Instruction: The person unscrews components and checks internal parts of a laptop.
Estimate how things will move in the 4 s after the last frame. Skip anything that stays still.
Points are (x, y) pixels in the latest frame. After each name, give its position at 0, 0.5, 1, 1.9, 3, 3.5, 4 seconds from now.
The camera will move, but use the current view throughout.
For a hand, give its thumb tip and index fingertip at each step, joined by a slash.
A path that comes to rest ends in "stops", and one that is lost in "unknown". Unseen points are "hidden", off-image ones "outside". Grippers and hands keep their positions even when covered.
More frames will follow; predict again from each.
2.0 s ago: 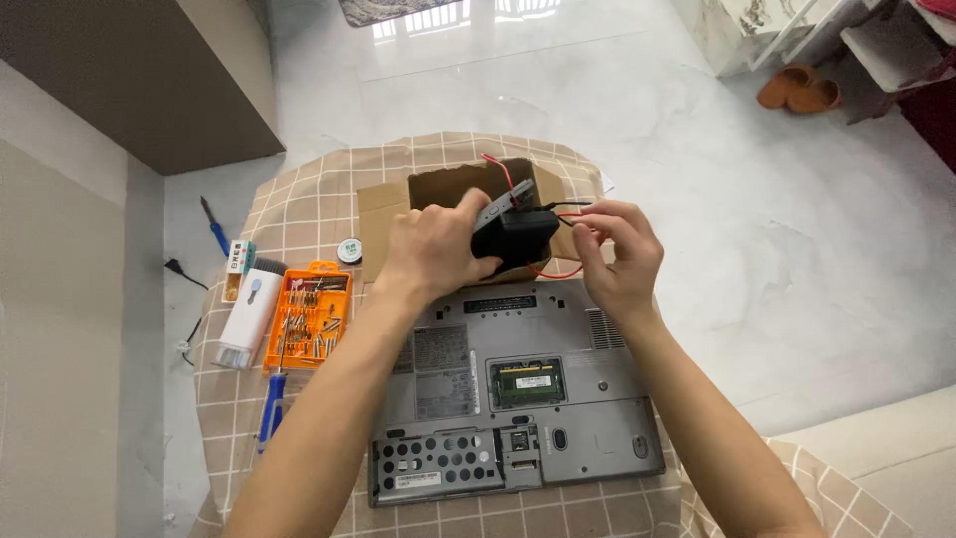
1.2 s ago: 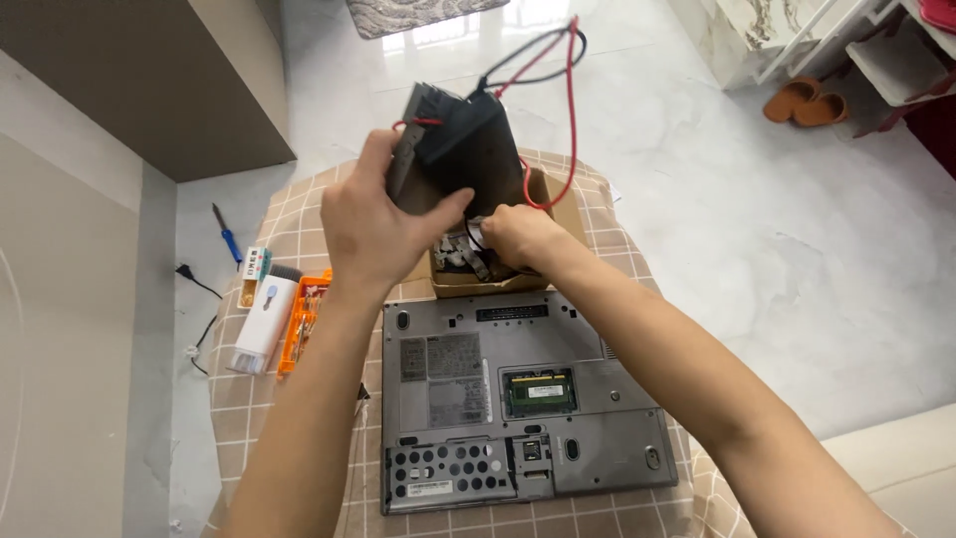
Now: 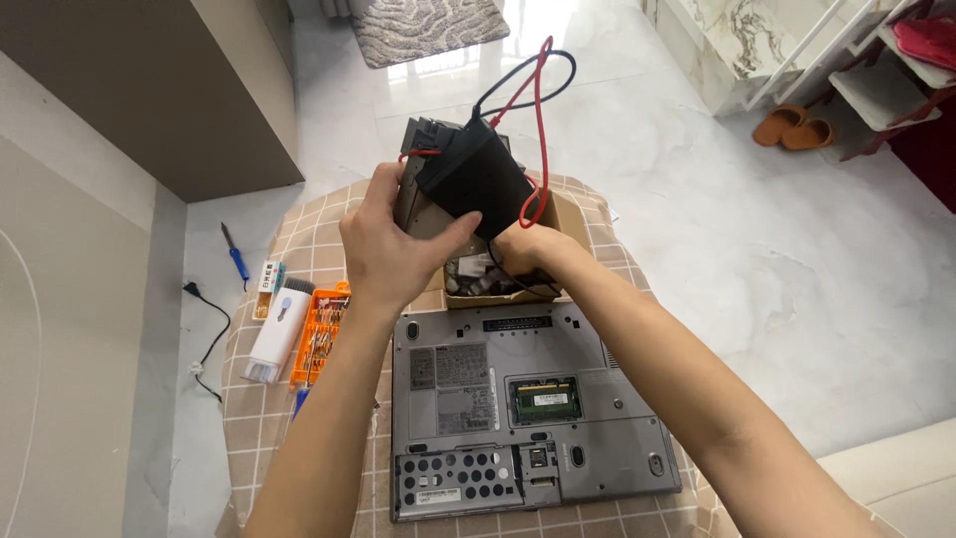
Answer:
DVD drive and black device with red and black cables: (463, 179) (463, 172) (467, 171) (462, 157) (501, 227) stops
gray memory cover with label: hidden (520, 232) (535, 228) (554, 194) (618, 330) (557, 395) (571, 492)
left hand: (475, 213)/(422, 180) (477, 211)/(424, 168) (480, 203)/(425, 163) (472, 187)/(420, 157) (501, 234)/(486, 166) (560, 466)/(571, 452) (540, 537)/(528, 500)
right hand: (513, 264)/(507, 262) (515, 235)/(511, 220) (541, 275)/(520, 213) (566, 176)/(552, 182) (642, 329)/(636, 340) (587, 403)/(583, 422) (630, 498)/(617, 477)

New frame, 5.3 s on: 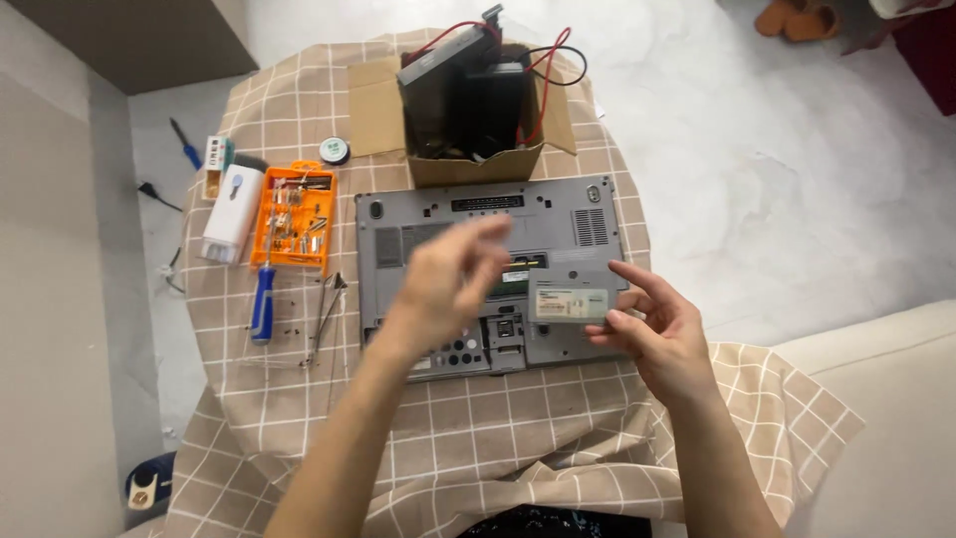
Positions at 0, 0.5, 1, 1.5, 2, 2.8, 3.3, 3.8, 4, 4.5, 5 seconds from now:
gray memory cover with label: (572, 296) (511, 266) (506, 276) (507, 281) (508, 278) (511, 278) stops
blue-handled screwdriver: (264, 294) (264, 294) (264, 294) (264, 294) (264, 294) (264, 294) (264, 294) (264, 294) (279, 284) (490, 239) (510, 245)
left hand: (504, 258)/(505, 217) (499, 267)/(495, 245) (494, 276)/(489, 244) (498, 303)/(485, 259) (490, 267)/(485, 255) (501, 284)/(488, 254) (505, 288)/(497, 266) (304, 299)/(271, 265) (287, 301)/(270, 271) (510, 252)/(496, 223) (516, 252)/(509, 230)
right hand: (613, 314)/(614, 266) (536, 262)/(539, 240) (525, 270)/(531, 252) (529, 299)/(529, 260) (529, 269)/(531, 257) (534, 268)/(541, 259) (518, 306)/(533, 296) (518, 299)/(526, 290) (516, 300)/(518, 282) (513, 304)/(519, 286) (513, 307)/(517, 288)

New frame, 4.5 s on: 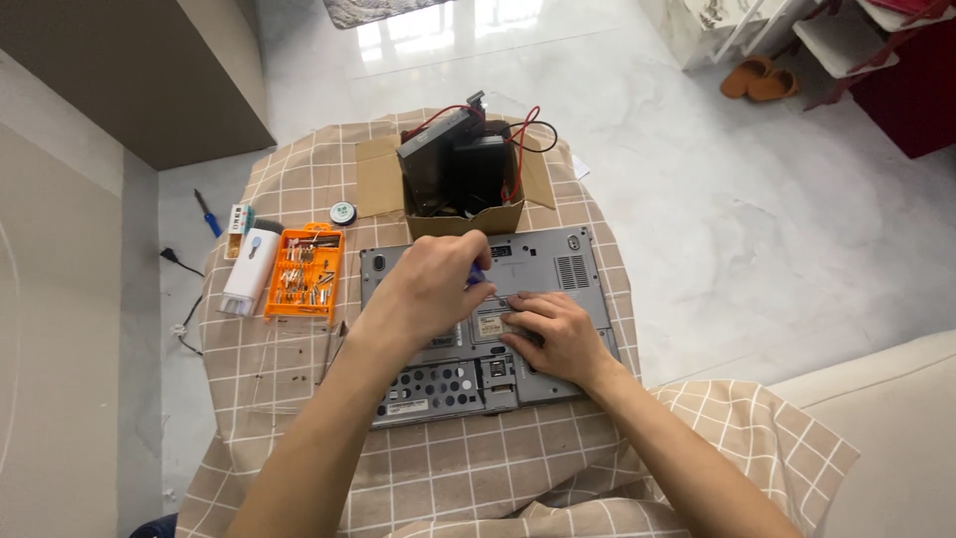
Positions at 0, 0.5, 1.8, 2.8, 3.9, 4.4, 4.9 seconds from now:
blue-handled screwdriver: (475, 275) (499, 278) hidden hidden hidden (515, 221) (511, 275)
left hand: (493, 286)/(480, 261) (501, 287)/(494, 266) (500, 274)/(497, 264) (499, 277)/(502, 263) (495, 267)/(496, 240) (534, 267)/(530, 236) (514, 270)/(517, 241)
right hand: (503, 337)/(508, 319) (503, 339)/(506, 321) (498, 336)/(503, 313) (499, 332)/(503, 310) (500, 330)/(505, 306) (504, 290)/(507, 274) (494, 283)/(493, 259)

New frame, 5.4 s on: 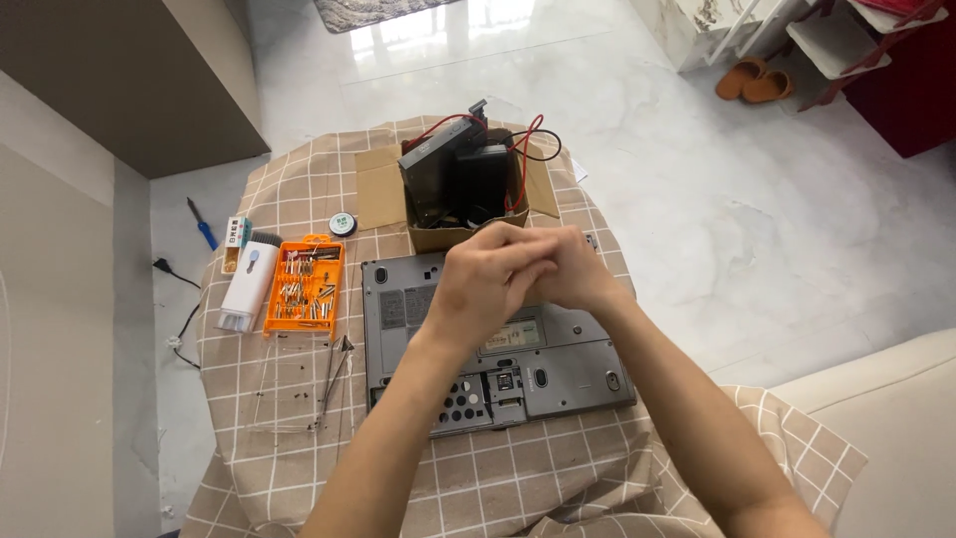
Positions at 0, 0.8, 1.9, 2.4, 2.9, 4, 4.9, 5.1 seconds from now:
blue-handled screwdriver: (534, 279) (523, 280) hidden (528, 284) (524, 276) (501, 270) (506, 266) (509, 266)
left hand: (546, 267)/(553, 238) (551, 277)/(565, 257) (537, 265)/(543, 235) (547, 278)/(564, 242) (543, 282)/(546, 247) (516, 287)/(514, 240) (515, 278)/(501, 237) (516, 278)/(509, 240)
right hand: (513, 280)/(509, 249) (526, 289)/(520, 268) (522, 344)/(521, 305) (520, 345)/(522, 321) (520, 332)/(523, 318) (516, 328)/(531, 312) (513, 330)/(531, 313) (516, 328)/(527, 306)

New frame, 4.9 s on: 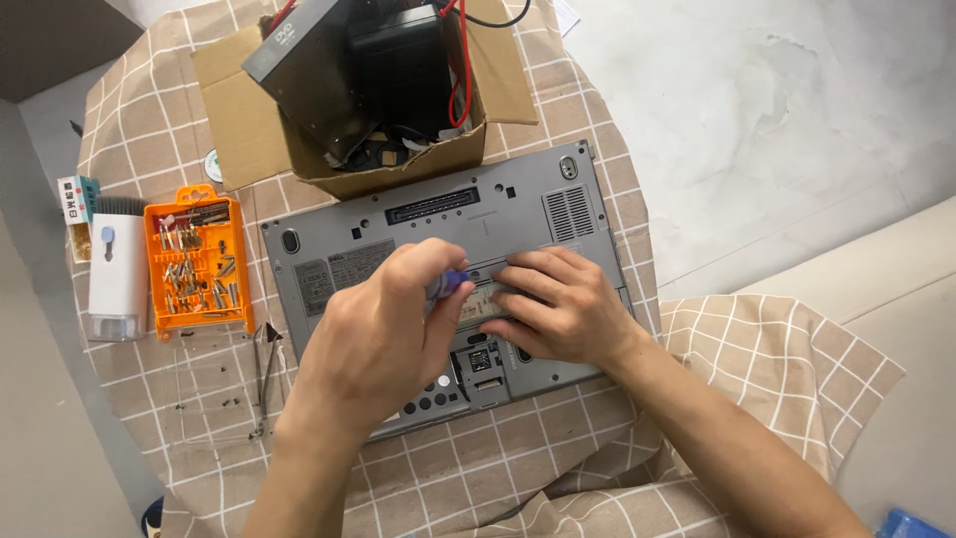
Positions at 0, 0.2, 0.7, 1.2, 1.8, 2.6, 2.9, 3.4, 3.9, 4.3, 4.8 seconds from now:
blue-handled screwdriver: (451, 281) (456, 281) (459, 281) hidden hidden (470, 314) (470, 311) (487, 333) (467, 328) (456, 327) (479, 321)
left hand: (470, 289)/(435, 244) (471, 288)/(448, 248) (473, 286)/(457, 249) (485, 276)/(524, 204) (531, 269)/(543, 236) (521, 283)/(516, 254) (525, 288)/(516, 244) (520, 301)/(533, 266) (522, 311)/(544, 277) (517, 299)/(513, 260) (512, 296)/(517, 258)
right hand: (483, 327)/(504, 302) (485, 323)/(497, 293) (484, 323)/(498, 297) (483, 323)/(495, 297) (480, 352)/(479, 325) (489, 371)/(466, 325) (484, 379)/(470, 327) (485, 377)/(470, 327) (481, 365)/(470, 328) (466, 393)/(455, 311) (471, 382)/(465, 303)

